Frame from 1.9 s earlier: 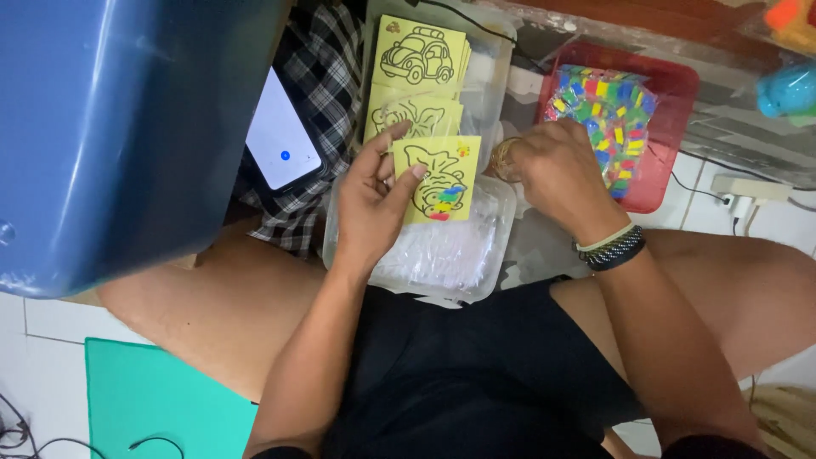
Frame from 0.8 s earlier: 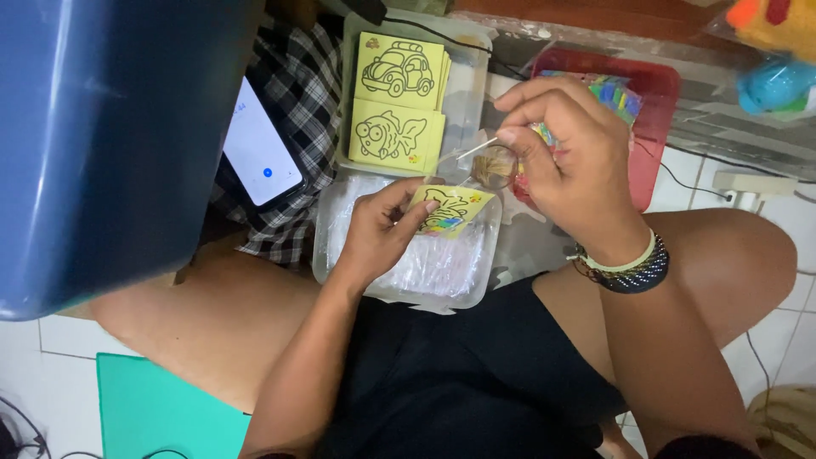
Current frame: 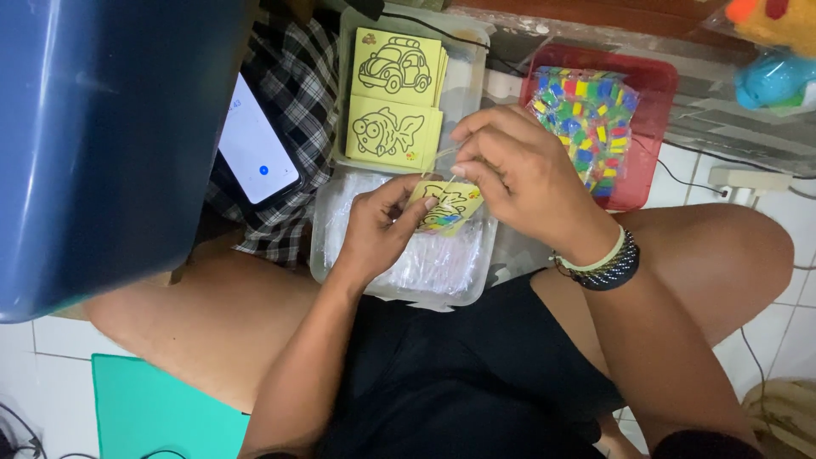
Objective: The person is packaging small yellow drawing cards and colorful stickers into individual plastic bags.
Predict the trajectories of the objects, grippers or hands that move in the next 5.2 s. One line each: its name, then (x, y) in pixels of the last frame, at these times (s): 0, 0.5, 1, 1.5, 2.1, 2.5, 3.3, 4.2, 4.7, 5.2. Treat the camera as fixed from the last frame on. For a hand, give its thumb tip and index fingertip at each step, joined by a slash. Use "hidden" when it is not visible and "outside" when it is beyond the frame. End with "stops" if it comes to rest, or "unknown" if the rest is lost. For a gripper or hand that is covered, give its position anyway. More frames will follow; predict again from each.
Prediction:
bagged yellow fish card with stickers: (446, 207) (440, 206) (440, 206) (434, 200) (432, 196) (441, 196) (439, 192) (414, 193) (415, 195) (422, 192)
left hand: (429, 206)/(434, 185) (426, 200)/(431, 184) (429, 201)/(434, 186) (419, 194)/(422, 178) (423, 189)/(424, 179) (422, 193)/(425, 177) (414, 186)/(422, 175) (392, 174)/(385, 142) (394, 178)/(387, 150) (397, 177)/(393, 156)
right hand: (461, 164)/(469, 167) (444, 170)/(450, 172) (447, 165)/(450, 163) (461, 158)/(460, 125) (455, 160)/(457, 173) (457, 163)/(460, 174) (449, 166)/(453, 178) (443, 167)/(428, 119) (441, 177)/(431, 149) (446, 166)/(438, 149)

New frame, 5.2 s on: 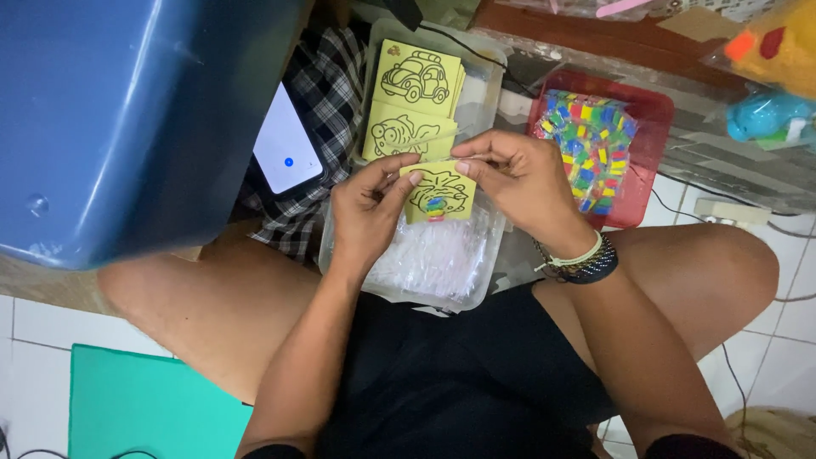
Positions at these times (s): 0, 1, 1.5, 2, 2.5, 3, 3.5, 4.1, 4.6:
bagged yellow fish card with stickers: (439, 191) (442, 184) (439, 185) (483, 171) (548, 123) (742, 320) (626, 309) hidden hidden
left hand: (416, 177)/(414, 156) (419, 175)/(415, 169) (406, 172)/(402, 168) (393, 185)/(384, 186) (432, 171)/(435, 176) (607, 302)/(636, 224) (587, 222)/(594, 203) (639, 290)/(631, 265) (390, 254)/(372, 221)
right hand: (463, 168)/(456, 153) (458, 165)/(458, 160) (462, 165)/(461, 157) (491, 143)/(495, 140) (562, 102)/(584, 90) (762, 342)/(759, 341) (640, 305)/(660, 301) (711, 318)/(668, 294) (812, 292)/(768, 246)

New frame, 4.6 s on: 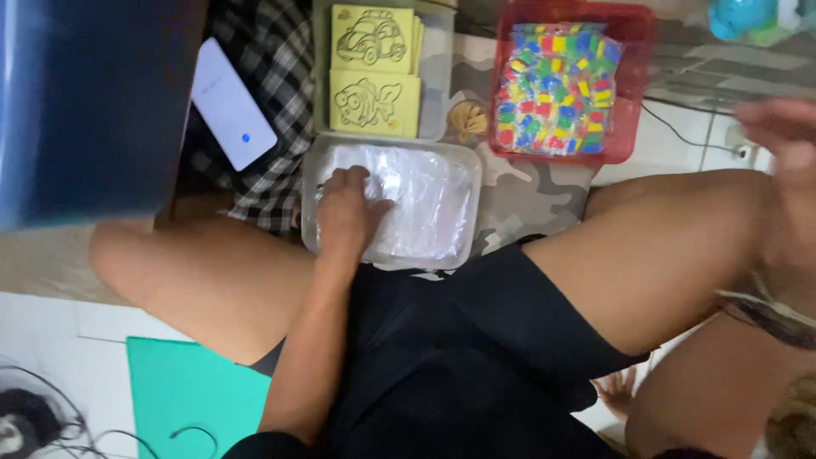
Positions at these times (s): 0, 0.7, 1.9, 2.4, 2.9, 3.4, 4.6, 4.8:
clear plastic bag: hidden (398, 197) (389, 198) (384, 186) (383, 189) (386, 183) (430, 187) (425, 176)
left hand: (388, 207)/(367, 178) (385, 198)/(389, 192) (346, 169)/(354, 152) (348, 162)/(357, 170) (349, 163)/(363, 161) (359, 170)/(374, 153) (416, 197)/(421, 182) (406, 184)/(404, 170)
right hand: (797, 144)/(757, 112) (403, 191)/(403, 161) (411, 204)/(414, 201) (408, 179)/(409, 172) (401, 193)/(410, 190) (393, 193)/(408, 150) (435, 163)/(436, 133) (434, 159)/(442, 148)

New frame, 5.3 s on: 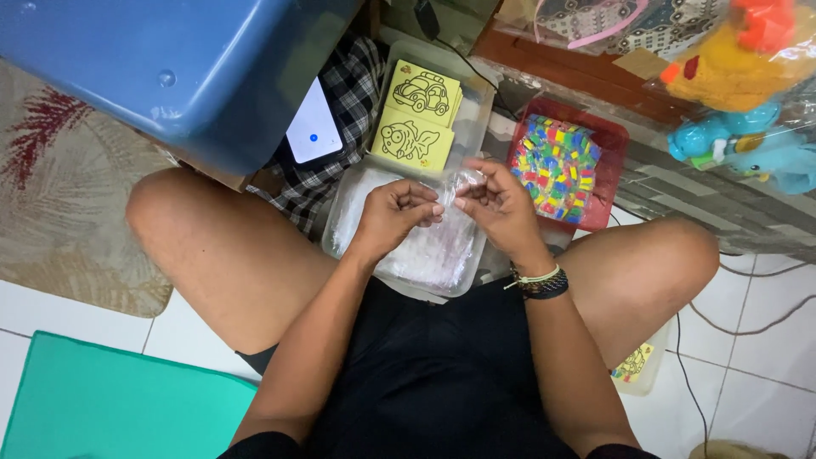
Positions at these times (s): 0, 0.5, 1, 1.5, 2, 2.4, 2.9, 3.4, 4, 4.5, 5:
clear plastic bag: (455, 195) (450, 206) (449, 205) (442, 208) (429, 197) (410, 183) (405, 177) (414, 181) (460, 185) (447, 177) (437, 178)
yellow fish drawing card: (412, 143) (412, 143) (412, 143) (412, 143) (412, 143) (402, 138) (397, 136) (477, 95) (501, 112) (484, 128) (468, 139)
left hand: (437, 211)/(433, 196) (439, 213)/(436, 200) (439, 208)/(430, 185) (436, 215)/(448, 192) (414, 213)/(420, 204) (399, 197)/(405, 193) (390, 186)/(395, 183) (404, 181)/(403, 176) (440, 184)/(447, 178) (437, 174)/(439, 174) (432, 175)/(441, 170)
right hand: (456, 204)/(467, 161) (462, 191)/(461, 185) (459, 200)/(463, 219) (438, 217)/(443, 202) (444, 145)/(442, 135) (412, 161)/(427, 122) (414, 139)/(417, 128) (508, 98)/(506, 85) (535, 104)/(551, 95) (516, 115)/(515, 110) (500, 117)/(489, 105)

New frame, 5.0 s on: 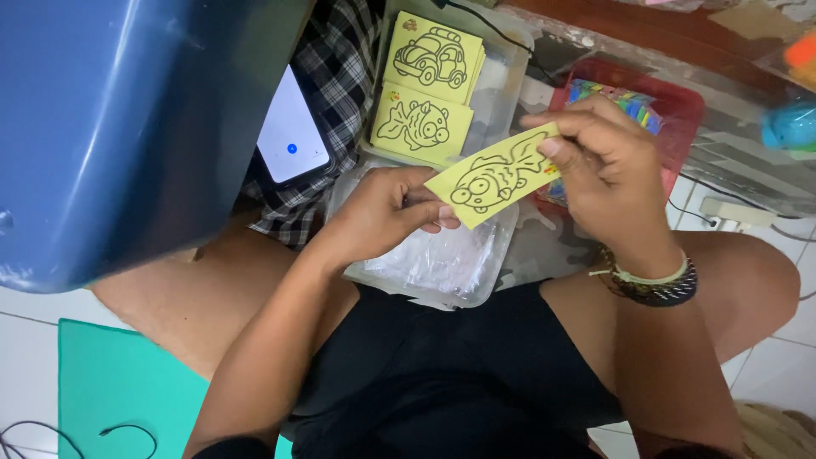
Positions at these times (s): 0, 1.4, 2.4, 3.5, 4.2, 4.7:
clear plastic bag: (453, 214) (454, 193) (442, 178) (480, 194) (459, 201) (454, 188)
yellow fish drawing card: (495, 176) (449, 205) (439, 184) (473, 199) (456, 206) (451, 192)
colorful sticker strip: hidden hidden hidden (520, 186) (477, 179) (475, 177)
left hand: (446, 212)/(458, 199) (451, 205)/(452, 192) (430, 188)/(429, 165) (461, 209)/(466, 188) (459, 211)/(457, 193) (454, 197)/(458, 180)
right hand: (543, 143)/(527, 122) (516, 155)/(512, 149) (594, 200)/(588, 185) (520, 192)/(514, 174) (489, 189)/(480, 159) (499, 188)/(499, 165)

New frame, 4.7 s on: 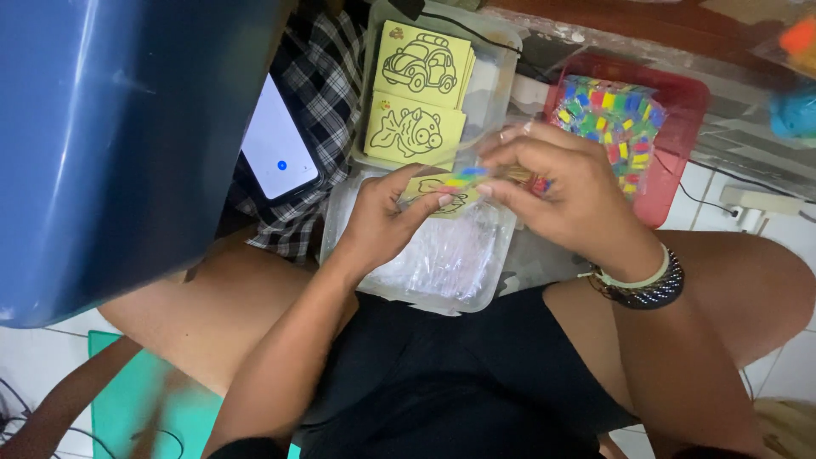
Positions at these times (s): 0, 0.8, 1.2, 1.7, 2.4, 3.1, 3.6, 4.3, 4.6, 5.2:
clear plastic bag: (444, 191) (450, 187) (439, 192) (464, 169) (447, 187) (433, 177) (433, 182) (453, 178) (505, 164) outside
yellow fish drawing card: (441, 195) (450, 190) (438, 200) (461, 173) (447, 192) (434, 178) (433, 182) (453, 178) (505, 164) outside
colorful sticker strip: (462, 180) (456, 202) (453, 211) (478, 192) (465, 211) (451, 188) (449, 190) (481, 191) (543, 190) hidden
left hand: (446, 200)/(450, 182) (435, 183)/(449, 178) (414, 166)/(429, 159) (456, 205)/(463, 199) (434, 179)/(436, 144) (413, 167)/(416, 137) (410, 163)/(408, 160) (409, 170)/(410, 162) (405, 164)/(408, 165) (592, 359)/(647, 296)
right hand: (487, 189)/(484, 167) (480, 197)/(489, 189) (477, 185)/(498, 104) (517, 125)/(512, 128) (498, 135)/(493, 146) (476, 161)/(468, 139) (463, 159)/(468, 154) (477, 154)/(476, 147) (530, 141)/(533, 132) outside

